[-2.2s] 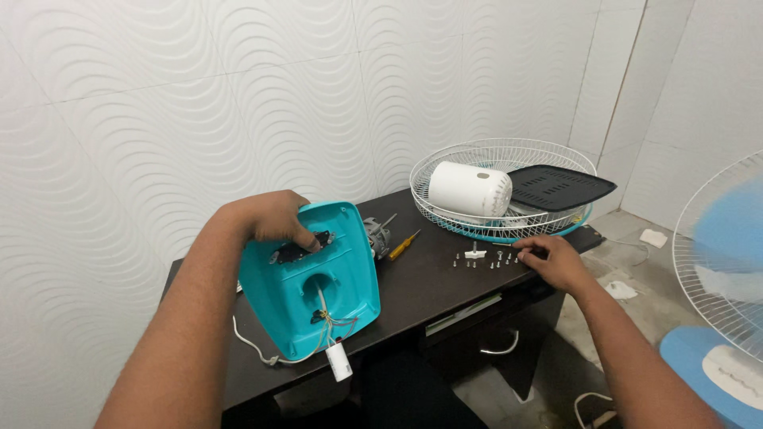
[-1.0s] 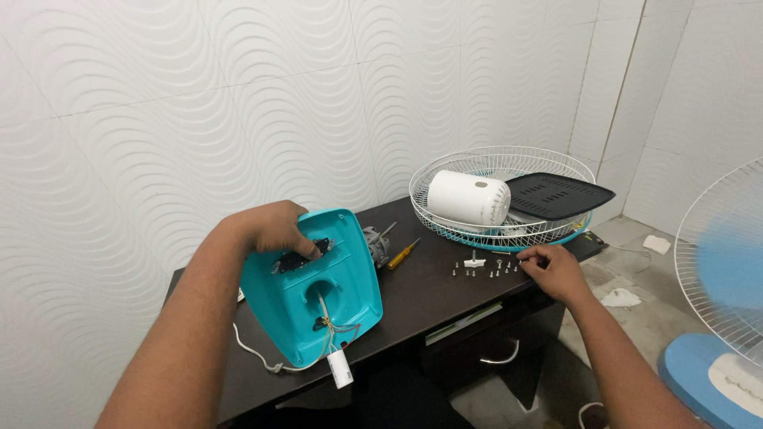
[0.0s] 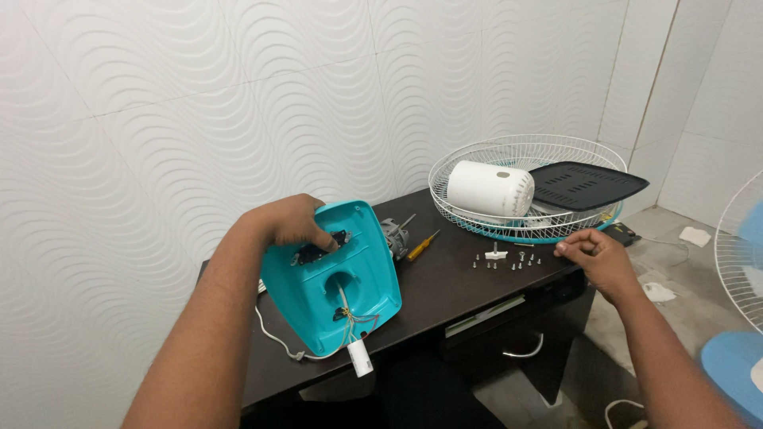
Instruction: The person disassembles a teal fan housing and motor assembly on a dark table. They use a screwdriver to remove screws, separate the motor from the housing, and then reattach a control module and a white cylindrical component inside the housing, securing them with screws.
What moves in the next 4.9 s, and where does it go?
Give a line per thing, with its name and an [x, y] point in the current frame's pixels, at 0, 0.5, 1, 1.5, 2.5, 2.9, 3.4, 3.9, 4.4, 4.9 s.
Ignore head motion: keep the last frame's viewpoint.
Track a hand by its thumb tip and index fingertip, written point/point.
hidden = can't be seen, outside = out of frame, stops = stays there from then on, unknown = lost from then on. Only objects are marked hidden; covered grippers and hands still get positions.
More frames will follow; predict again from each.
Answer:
small silver screw: [557, 248] [545, 251] [549, 246] [396, 276] [341, 238] stops
right hand: [561, 246]/[562, 243] [548, 256]/[548, 248] [555, 251]/[552, 244] [403, 286]/[402, 277] [343, 242]/[340, 231] [343, 242]/[341, 232] [338, 244]/[347, 235] [345, 242]/[342, 232] [341, 242]/[345, 238] [340, 241]/[348, 238]

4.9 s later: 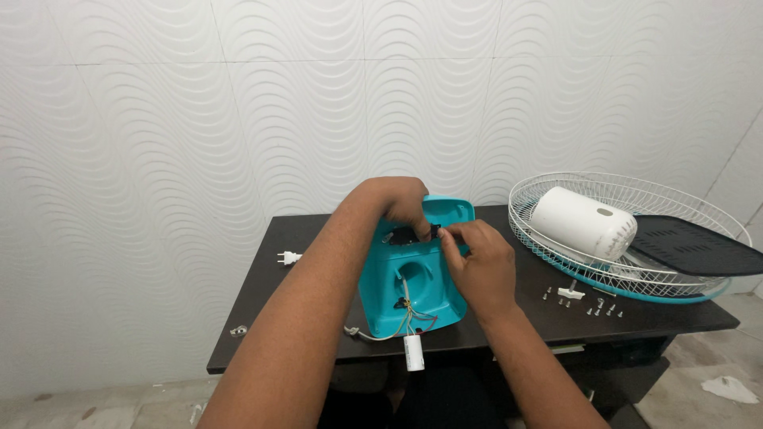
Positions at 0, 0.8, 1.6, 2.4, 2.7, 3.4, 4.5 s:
right hand: [441, 233]/[449, 232] [443, 233]/[449, 230] [444, 236]/[449, 229] [495, 262]/[496, 249] [504, 282]/[504, 274] [627, 320]/[636, 308] [488, 297]/[493, 283]

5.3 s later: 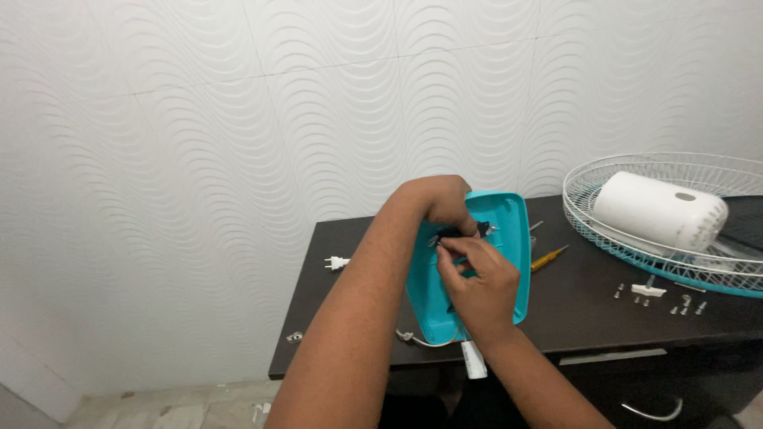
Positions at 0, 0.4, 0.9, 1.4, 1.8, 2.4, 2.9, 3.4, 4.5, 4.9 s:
right hand: [438, 250]/[443, 239] [432, 248]/[436, 240] [429, 249]/[432, 241] [423, 256]/[436, 243] [430, 251]/[433, 243] [432, 252]/[435, 246] [431, 253]/[434, 246] [431, 253]/[434, 246] [493, 239]/[495, 231] [489, 234]/[497, 235]

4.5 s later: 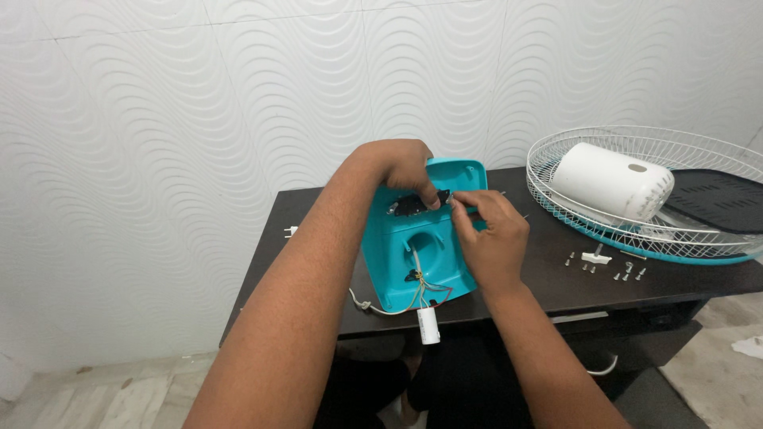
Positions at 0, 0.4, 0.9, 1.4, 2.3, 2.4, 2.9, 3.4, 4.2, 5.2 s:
yellow-handled screwdriver: [499, 228] [499, 228] [499, 228] [499, 228] [499, 228] [499, 228] [508, 262] [515, 255] [530, 171] [522, 207]
right hand: [454, 201]/[456, 192] [451, 197]/[459, 198] [452, 197]/[458, 198] [511, 202]/[512, 211] [483, 267]/[512, 235] [486, 269]/[499, 236] [481, 263]/[491, 257] [503, 251]/[508, 243] [498, 178]/[502, 175] [481, 218]/[490, 211]

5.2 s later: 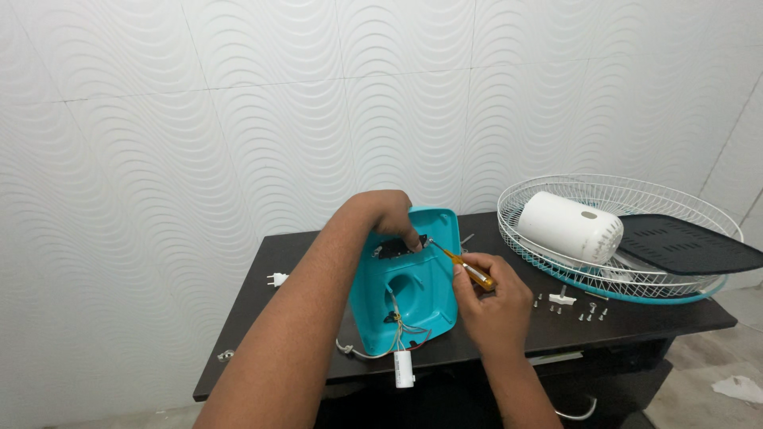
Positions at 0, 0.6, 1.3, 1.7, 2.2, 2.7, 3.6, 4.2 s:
yellow-handled screwdriver: [466, 268] [459, 262] [446, 253] [456, 257] [455, 250] [445, 246] [442, 245] [454, 249]
right hand: [458, 266]/[466, 259] [450, 258]/[462, 260] [442, 263]/[460, 262] [448, 264]/[463, 252] [448, 258]/[466, 244] [442, 245]/[455, 244] [463, 270]/[453, 248] [451, 259]/[458, 245]

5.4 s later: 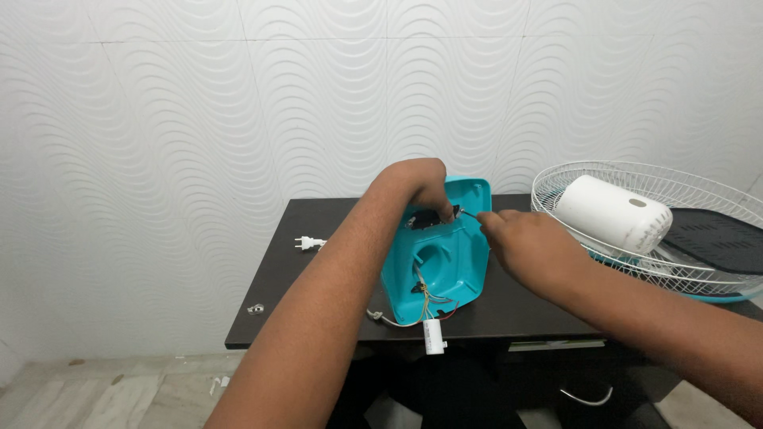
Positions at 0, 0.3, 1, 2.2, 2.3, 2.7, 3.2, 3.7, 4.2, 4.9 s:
yellow-handled screwdriver: [479, 218] [493, 223] [480, 219] [481, 218] [482, 215] [477, 217] [479, 219] [460, 248] [456, 239] [449, 239]
right hand: [490, 237]/[486, 216] [490, 229]/[491, 212] [498, 244]/[488, 217] [484, 222]/[480, 220] [482, 215]/[476, 219] [497, 252]/[485, 217] [482, 213]/[477, 223] [448, 249]/[453, 236] [444, 246]/[445, 229] [442, 248]/[438, 229]

